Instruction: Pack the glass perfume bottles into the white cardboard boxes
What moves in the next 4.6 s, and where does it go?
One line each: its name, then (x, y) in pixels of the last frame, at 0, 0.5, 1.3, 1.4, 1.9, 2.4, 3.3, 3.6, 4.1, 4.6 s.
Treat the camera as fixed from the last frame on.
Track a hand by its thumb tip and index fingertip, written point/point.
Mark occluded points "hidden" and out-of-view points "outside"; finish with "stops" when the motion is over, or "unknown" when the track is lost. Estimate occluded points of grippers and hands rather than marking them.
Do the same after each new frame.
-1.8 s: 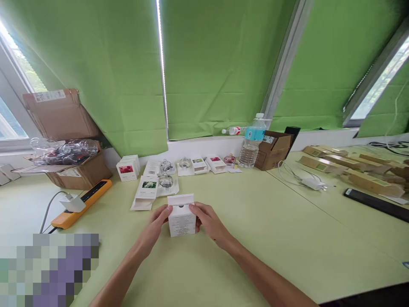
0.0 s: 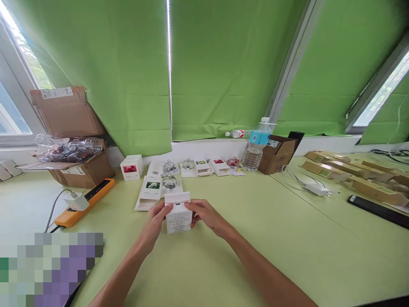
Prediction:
left hand: (173, 204)/(180, 204) (171, 203)/(173, 198) (170, 205)/(173, 201) stops
right hand: (187, 202)/(183, 213) (188, 202)/(183, 202) stops

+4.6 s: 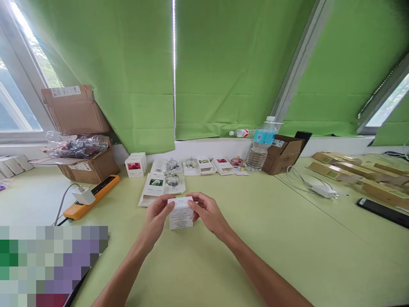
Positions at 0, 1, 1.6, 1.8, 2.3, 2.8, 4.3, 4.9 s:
left hand: (175, 202)/(177, 199) (177, 205)/(182, 198) (183, 213)/(178, 198) (183, 214)/(177, 199) (180, 209)/(179, 201) (179, 208)/(176, 198) (179, 215)/(178, 208) (179, 215)/(178, 208)
right hand: (191, 201)/(186, 198) (191, 201)/(186, 199) (187, 224)/(175, 201) (183, 228)/(175, 202) (186, 223)/(180, 211) (190, 214)/(183, 201) (191, 214)/(187, 205) (190, 215)/(186, 204)

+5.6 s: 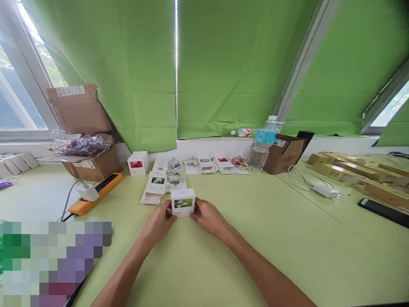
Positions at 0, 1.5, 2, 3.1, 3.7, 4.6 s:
white perfume box with green flower picture: (183, 203) (183, 203) (183, 202) (178, 206) (172, 205) (128, 176)
left hand: (176, 216)/(178, 206) (175, 216)/(177, 205) (177, 214)/(178, 204) (179, 209)/(170, 188) (182, 210)/(171, 191) (139, 176)/(126, 166)
right hand: (194, 214)/(190, 206) (194, 215)/(189, 207) (193, 214)/(189, 206) (187, 216)/(186, 213) (183, 220)/(179, 213) (185, 222)/(185, 225)

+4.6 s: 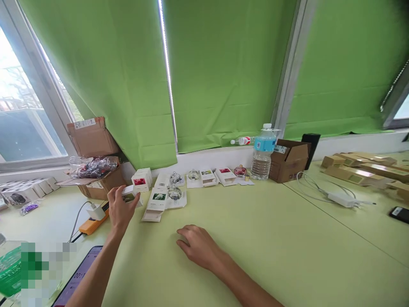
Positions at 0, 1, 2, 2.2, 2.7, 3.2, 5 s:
white perfume box with green flower picture: (128, 195) (140, 185) (140, 182) (140, 182) (141, 182) (138, 186) (138, 186)
left hand: (138, 194)/(126, 186) (147, 188)/(138, 179) (148, 184)/(139, 176) (148, 184)/(139, 176) (148, 185)/(135, 174) (144, 191)/(139, 185) unknown
right hand: (180, 241)/(181, 243) (178, 247)/(178, 248) (177, 256)/(175, 252) (176, 255)/(174, 252) (178, 241)/(178, 245) (185, 223)/(183, 229) (179, 201)/(184, 188)

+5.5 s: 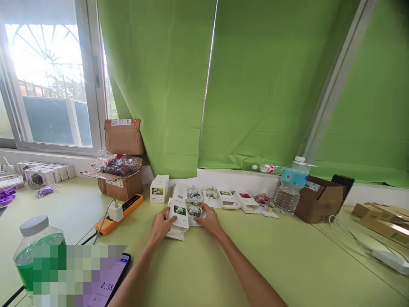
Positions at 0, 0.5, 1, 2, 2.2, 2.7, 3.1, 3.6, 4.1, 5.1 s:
open white box with dark green flower picture: (179, 217) (183, 222) (188, 227) (202, 259) (202, 262) (197, 260) (196, 259) (197, 259) (199, 260) (196, 245)
round clear glass perfume bottle: (195, 209) (199, 212) (205, 217) (222, 239) (223, 242) (223, 242) (223, 243) (222, 241) (225, 231) (231, 222)
white cardboard insert: (195, 219) (199, 223) (206, 229) (233, 260) (234, 264) (230, 262) stops
left hand: (176, 217)/(170, 209) (180, 222)/(173, 210) (186, 227)/(180, 212) (203, 262)/(191, 231) (205, 267)/(191, 235) (202, 244)/(189, 225) (202, 245)/(190, 226) (203, 247)/(190, 227) (204, 248)/(192, 229) (200, 232)/(190, 225)
right hand: (196, 219)/(200, 203) (200, 222)/(202, 208) (206, 230)/(207, 216) (229, 270)/(224, 239) (230, 274)/(225, 242) (225, 263)/(224, 237) (219, 259)/(223, 233) (217, 250)/(220, 234) (221, 236)/(224, 227) (236, 215)/(242, 207)

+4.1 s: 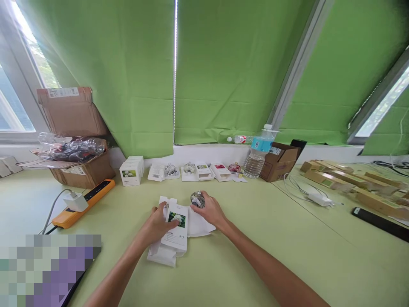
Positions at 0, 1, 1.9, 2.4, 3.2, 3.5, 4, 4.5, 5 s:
open white box with dark green flower picture: (174, 229) (172, 217) (171, 220) (172, 221) (175, 222) (172, 220) (174, 213) (175, 212) (179, 216)
round clear glass perfume bottle: (198, 200) (204, 191) stops
white cardboard insert: (199, 224) (199, 224) (199, 224) (192, 203) (195, 202) (199, 204) stops
left hand: (177, 220)/(167, 204) (173, 206)/(164, 201) (165, 210)/(161, 210) (169, 208)/(165, 218) (170, 207)/(167, 220) (171, 209)/(167, 211) (171, 203)/(175, 200) (172, 201)/(172, 194) (184, 207)/(182, 194)
right hand: (194, 206)/(198, 197) (208, 185)/(214, 177) (188, 216)/(187, 221) (182, 223)/(180, 225) (184, 223)/(181, 225) (184, 224)/(179, 215) (189, 213)/(190, 197) (190, 213)/(185, 208) (195, 208)/(191, 200)

